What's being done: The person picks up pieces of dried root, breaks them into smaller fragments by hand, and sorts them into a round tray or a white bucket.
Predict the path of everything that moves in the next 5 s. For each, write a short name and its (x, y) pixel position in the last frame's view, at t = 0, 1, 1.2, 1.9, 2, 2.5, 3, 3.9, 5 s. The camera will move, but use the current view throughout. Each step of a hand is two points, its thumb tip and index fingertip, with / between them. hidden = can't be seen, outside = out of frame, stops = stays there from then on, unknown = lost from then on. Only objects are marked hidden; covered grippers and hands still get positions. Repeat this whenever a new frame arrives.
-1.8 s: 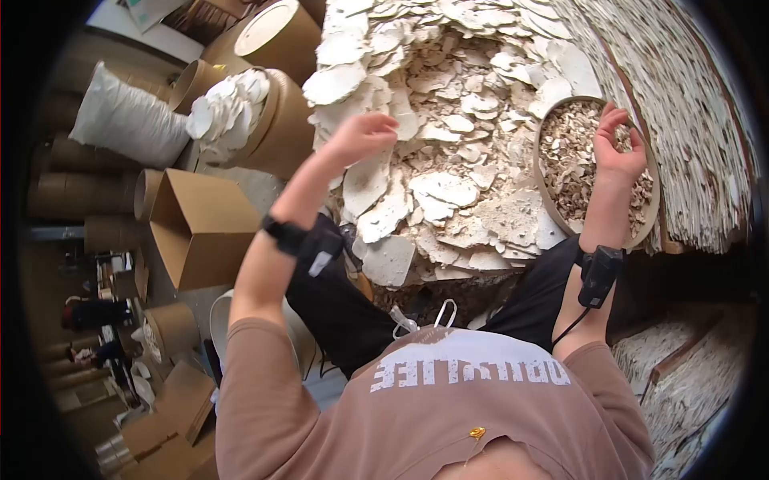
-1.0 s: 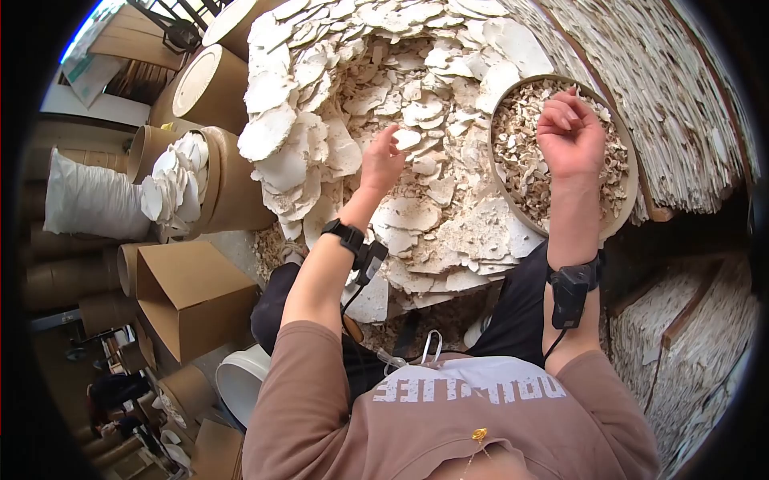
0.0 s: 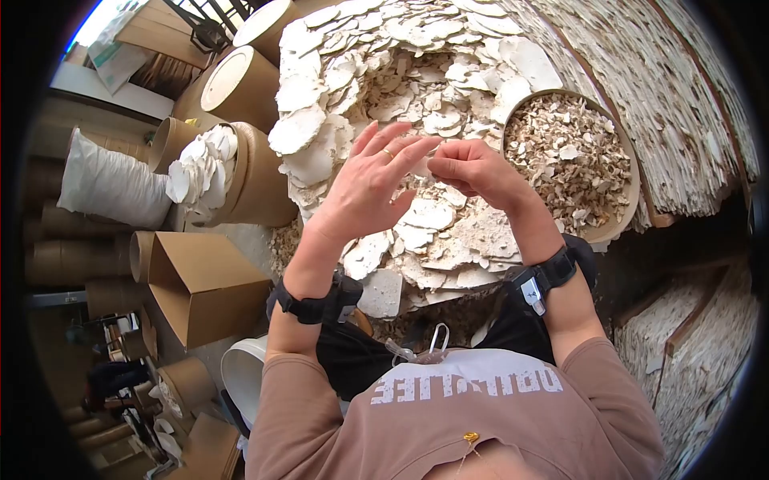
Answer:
oblong white dried root slice: (422, 167) (254, 225) (201, 297) (371, 191) (376, 189) (363, 191) (350, 200) hidden hidden
left hand: (414, 184)/(436, 138) (234, 213)/(247, 193) (193, 284)/(189, 266) (356, 196)/(343, 173) (355, 199)/(345, 176) (344, 202)/(329, 189) (337, 214)/(309, 197) (231, 400)/(248, 395) (212, 287)/(215, 253)
right hand: (431, 161)/(441, 180) (450, 128)/(448, 141) (421, 153)/(421, 167) (391, 204)/(401, 220) (397, 201)/(403, 214) (418, 166)/(417, 182) (390, 198)/(392, 222) (563, 99)/(558, 101) (584, 96)/(572, 81)

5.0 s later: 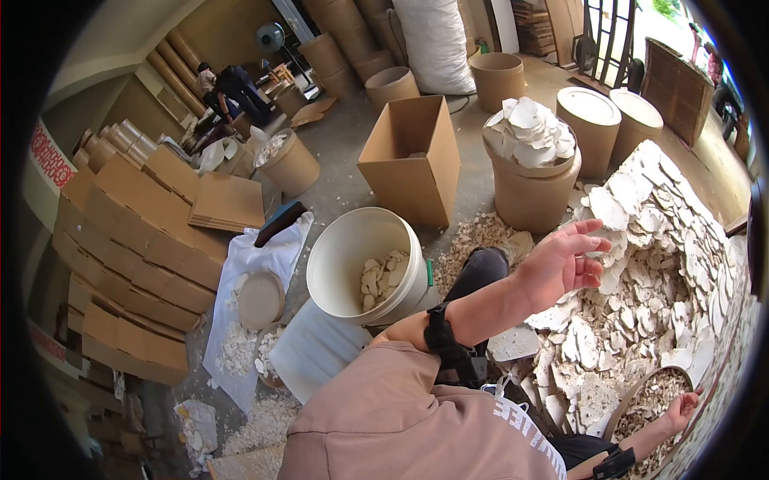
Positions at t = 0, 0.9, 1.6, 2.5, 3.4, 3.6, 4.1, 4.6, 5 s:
left hand: (594, 239)/(597, 225) (560, 226)/(568, 220) (535, 217)/(537, 213) (539, 220)/(541, 216) (541, 222)/(543, 217) (542, 223)/(543, 218) (546, 228)/(546, 224) (630, 280)/(632, 274) (625, 330)/(638, 313)
right hand: (692, 408)/(699, 394) (691, 396)/(696, 390) (691, 388)/(694, 383) (690, 382)/(692, 375) (689, 381)/(691, 374) (688, 381)/(691, 374) (689, 378)/(688, 379) (690, 378)/(693, 374) (688, 375)/(690, 370)

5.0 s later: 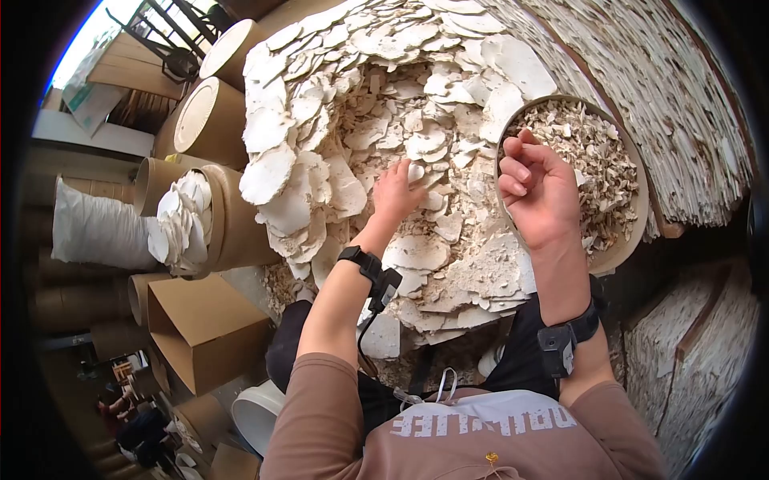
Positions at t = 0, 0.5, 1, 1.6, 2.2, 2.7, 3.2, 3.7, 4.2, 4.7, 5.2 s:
broad white dried root slice: (415, 173) (418, 170) (379, 206) (358, 236) (361, 235) (316, 262) (368, 308) (174, 382) hidden hidden hidden
left hand: (421, 187)/(406, 161) (428, 185)/(408, 155) (368, 208)/(359, 173) (355, 254)/(335, 212) (358, 256)/(330, 218) (322, 265)/(300, 214) (369, 300)/(367, 234) (178, 364)/(148, 337) (225, 383)/(200, 348) (419, 193)/(414, 170) (381, 183)/(371, 167)
right hand: (528, 148)/(523, 134) (521, 149)/(518, 137) (481, 166)/(470, 158) (391, 247)/(400, 261) (389, 249)/(401, 257) (440, 207)/(443, 225) (374, 277)/(400, 291) (466, 157)/(473, 180) (523, 136)/(524, 156) (532, 131)/(530, 152) (499, 146)/(494, 164)

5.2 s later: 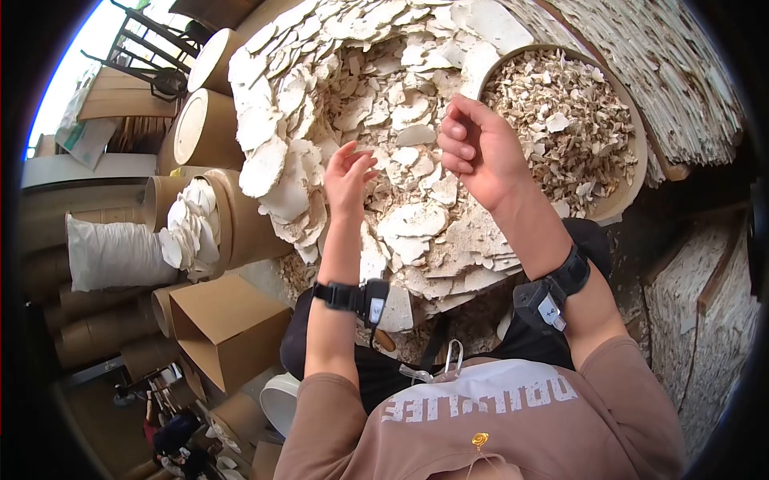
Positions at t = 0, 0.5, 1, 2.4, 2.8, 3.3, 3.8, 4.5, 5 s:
small rounded white dried root slice: hidden (392, 153) (350, 181) (325, 248) (328, 248) (323, 253) (328, 254) (354, 271) (384, 312)
small white dried root slice: hidden hidden hidden (387, 262) (379, 271) (361, 269) (381, 283) (402, 253) (421, 294)
left hand: (366, 156)/(355, 143) (392, 147)/(382, 133) (339, 180)/(312, 147) (333, 254)/(298, 231) (331, 254)/(301, 229) (324, 262)/(301, 227) (334, 264)/(307, 233) (345, 289)/(305, 238) (361, 316)/(353, 247)
right hand: (460, 96)/(459, 114) (476, 86)/(471, 103) (381, 162)/(379, 180) (358, 239)/(354, 248) (351, 237)/(374, 250) (356, 224)/(356, 236) (347, 265)/(364, 263) (362, 225)/(362, 237) (366, 296)/(386, 296)

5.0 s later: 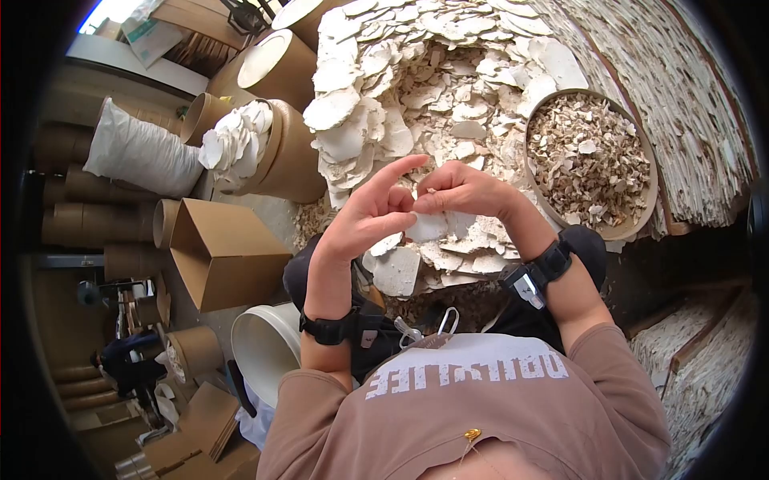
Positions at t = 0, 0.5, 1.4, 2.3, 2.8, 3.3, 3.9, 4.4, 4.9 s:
small rounded white dried root slice: (425, 224) (389, 188) hidden hidden hidden hidden hidden hidden hidden
small white dried root slice: (459, 221) (462, 171) (434, 151) (425, 162) stops
left hand: (408, 218)/(422, 162) (374, 183)/(359, 142) (269, 267)/(250, 242) (422, 206)/(402, 169) (422, 209)/(406, 177) stops
right hand: (416, 205)/(427, 217) (446, 127)/(448, 148) (452, 132)/(454, 144) (425, 165)/(424, 174) (419, 172)/(419, 180) (426, 169)/(422, 178) (420, 172)/(422, 181) stops

